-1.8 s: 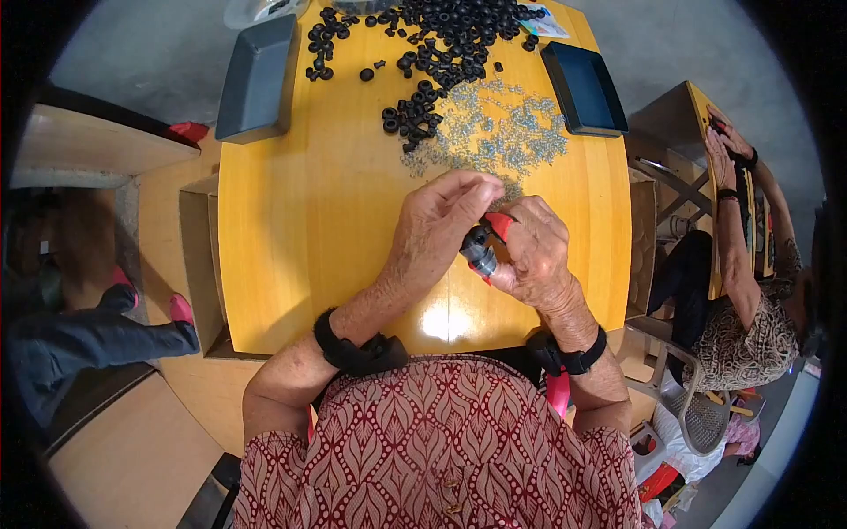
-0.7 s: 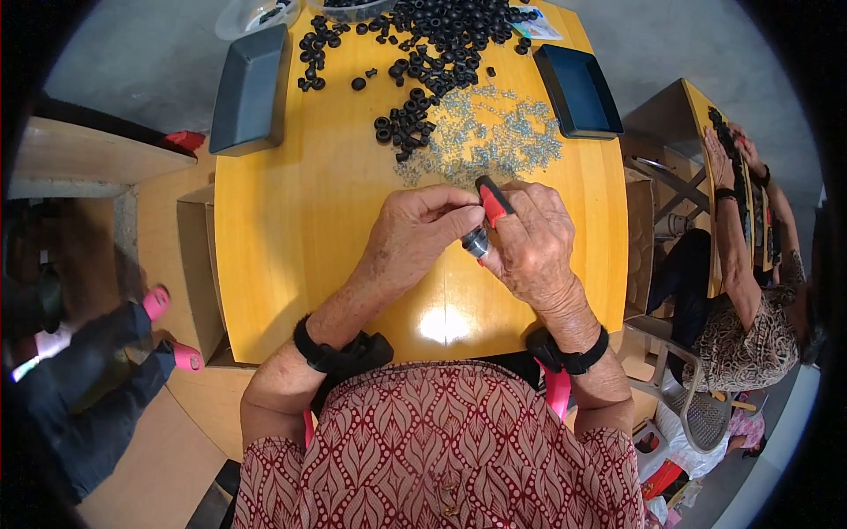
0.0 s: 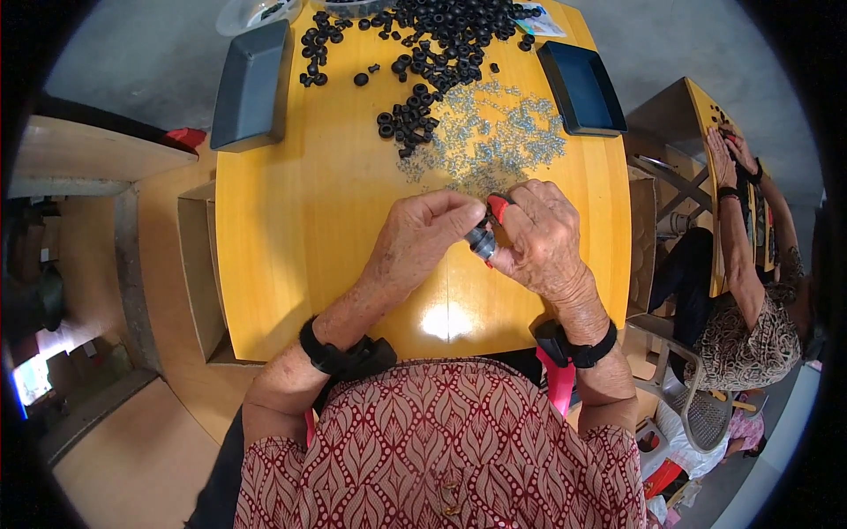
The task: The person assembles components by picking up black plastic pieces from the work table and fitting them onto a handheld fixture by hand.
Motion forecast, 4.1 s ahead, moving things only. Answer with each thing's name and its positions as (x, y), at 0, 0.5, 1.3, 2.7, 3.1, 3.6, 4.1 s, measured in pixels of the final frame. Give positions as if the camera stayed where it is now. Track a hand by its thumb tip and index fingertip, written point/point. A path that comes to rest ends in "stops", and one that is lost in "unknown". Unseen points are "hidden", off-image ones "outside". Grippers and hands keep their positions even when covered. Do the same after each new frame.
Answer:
black plastic knob piece: (486, 221) (486, 234) (480, 225) (502, 214) (520, 217) (522, 219) (516, 210)
left hand: (475, 208)/(481, 218) (478, 229)/(480, 233) (477, 217)/(476, 223) (500, 224)/(499, 203) (522, 231)/(523, 209) (518, 228)/(524, 205) (505, 215)/(507, 198)
right hand: (481, 232)/(503, 217) (483, 246)/(503, 234) (477, 236)/(501, 233) (500, 222)/(526, 203) (510, 220)/(536, 193) (512, 222)/(539, 196) (510, 221)/(535, 188)

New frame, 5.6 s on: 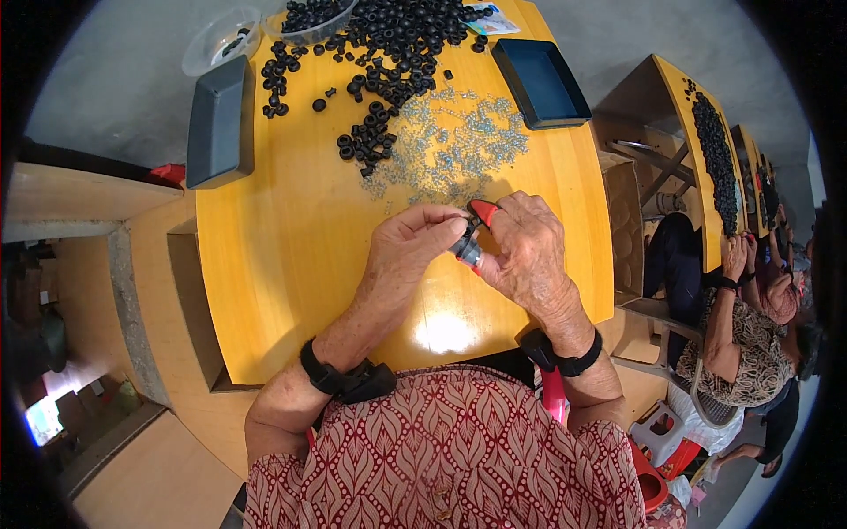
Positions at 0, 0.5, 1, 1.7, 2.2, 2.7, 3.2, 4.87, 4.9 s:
black plastic knob piece: (471, 225) (468, 236) (464, 239) (466, 240) stops
left hand: (458, 224)/(463, 217) (460, 237)/(465, 223) (454, 239)/(462, 229) (458, 241)/(465, 228) (455, 243)/(465, 231) (460, 248)/(466, 233) (464, 248)/(470, 233) stops
right hand: (459, 244)/(482, 216) (477, 247)/(478, 216) (476, 262)/(475, 240) (484, 258)/(484, 232) (481, 255)/(481, 232) (489, 253)/(486, 224) (483, 252)/(486, 230) (484, 265)/(485, 222) (485, 265)/(486, 221)

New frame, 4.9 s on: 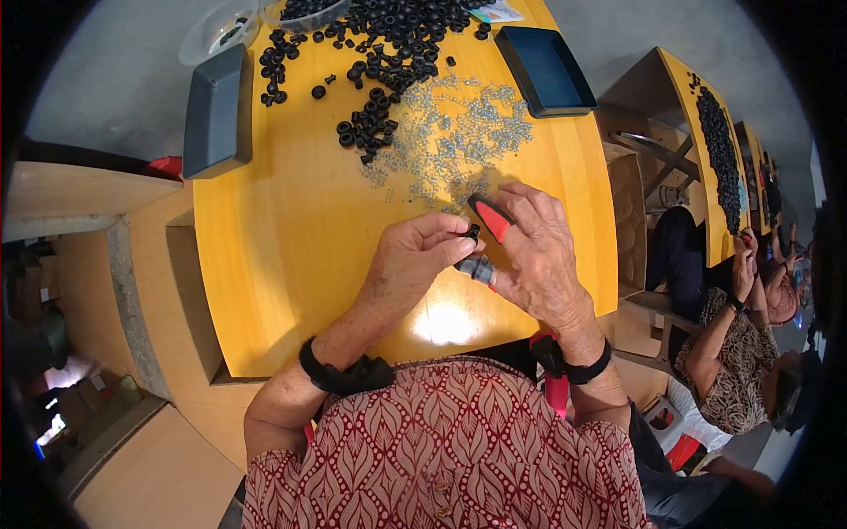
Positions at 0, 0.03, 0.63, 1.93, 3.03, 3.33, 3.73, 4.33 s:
black plastic knob piece: (471, 233) (471, 234) (473, 237) (456, 258) (482, 232) (475, 229) (460, 236) (357, 212)
left hand: (467, 243)/(473, 230) (467, 243)/(473, 230) (462, 238)/(468, 229) (469, 200)/(478, 198) (456, 197)/(473, 187) (455, 230)/(456, 208) (451, 242)/(452, 218) (352, 221)/(358, 196)
right hand: (484, 257)/(485, 213) (486, 257)/(487, 213) (476, 253)/(488, 217) (462, 267)/(465, 241) (472, 244)/(488, 231) (470, 242)/(492, 232) (462, 245)/(484, 241) (481, 237)/(483, 222)

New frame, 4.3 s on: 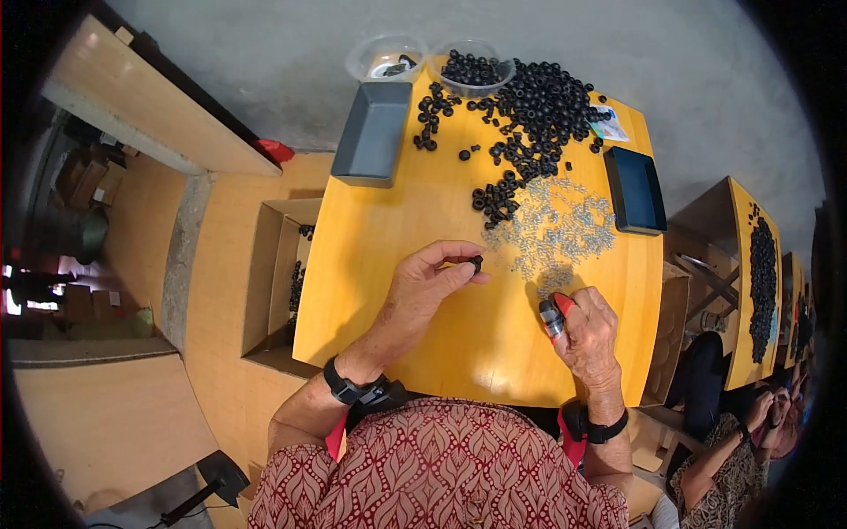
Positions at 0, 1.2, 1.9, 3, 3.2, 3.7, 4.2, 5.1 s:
black plastic knob piece: (596, 145) (596, 145) (596, 145) (591, 161) (589, 164) (590, 163) (586, 164) (522, 258)
left hand: (471, 268)/(479, 251) (328, 240)/(335, 218) (478, 204)/(487, 200) (471, 208)/(481, 203) (471, 208)/(482, 204) unknown
right hand: (555, 315)/(561, 302) (590, 316)/(598, 307) (638, 177)/(643, 156) (594, 171)/(596, 154) (592, 173)/(596, 156) (593, 170)/(596, 155) (589, 173)/(590, 154) (528, 271)/(533, 241)

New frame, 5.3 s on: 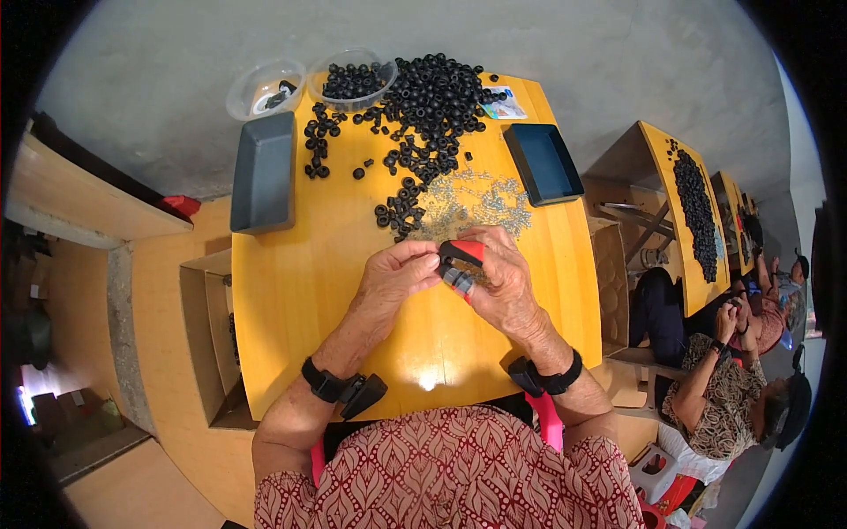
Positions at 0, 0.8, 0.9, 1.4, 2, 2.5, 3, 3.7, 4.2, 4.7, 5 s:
black plastic knob piece: (441, 263) (409, 242) (409, 240) (402, 231) (403, 232) (410, 231) (430, 248) (430, 249) (430, 251) (431, 251) (437, 256)
left hand: (434, 259)/(438, 250) (399, 241)/(411, 233) (398, 239)/(410, 231) (391, 230)/(403, 221) (393, 230)/(405, 221) (401, 234)/(409, 221) (424, 254)/(430, 238) (425, 254)/(432, 237) (424, 257)/(431, 240) (426, 257)/(432, 241) (432, 261)/(439, 247)
right hand: (450, 277)/(449, 247) (494, 286)/(497, 259) (484, 288)/(485, 264) (480, 271)/(475, 247) (431, 311)/(418, 297) (450, 305)/(447, 294) (456, 314)/(449, 298) (472, 300)/(470, 280) (469, 311)/(472, 297) (471, 310)/(470, 294) (481, 304)/(482, 285)

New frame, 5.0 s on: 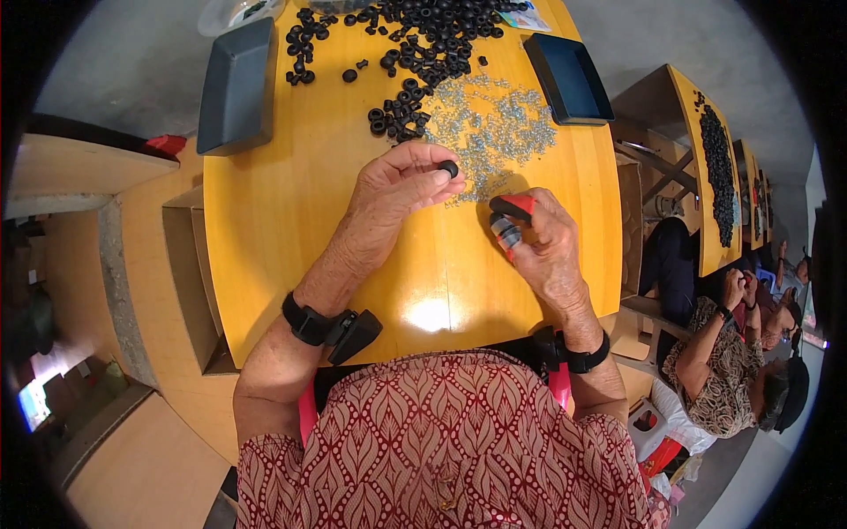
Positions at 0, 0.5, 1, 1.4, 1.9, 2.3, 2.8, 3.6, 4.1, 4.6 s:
black plastic knob piece: (449, 168) (436, 158) (415, 141) (409, 137) (410, 135) (407, 135) (407, 135) (408, 137) (408, 136) (414, 141)
left hand: (441, 175)/(450, 159) (428, 165)/(436, 148) (409, 145)/(416, 131) (400, 143)/(408, 127) (401, 142)/(408, 125) (399, 141)/(405, 125) (398, 140)/(406, 125) (400, 140)/(408, 125) (400, 141)/(408, 126) (407, 145)/(416, 132)
right hand: (497, 231)/(500, 208) (463, 217)/(462, 202) (473, 217)/(475, 198) (444, 208)/(439, 191) (437, 218)/(433, 187) (439, 216)/(430, 188) (457, 198)/(435, 173) (465, 200)/(443, 168) (469, 191)/(458, 170) (483, 175)/(479, 155)

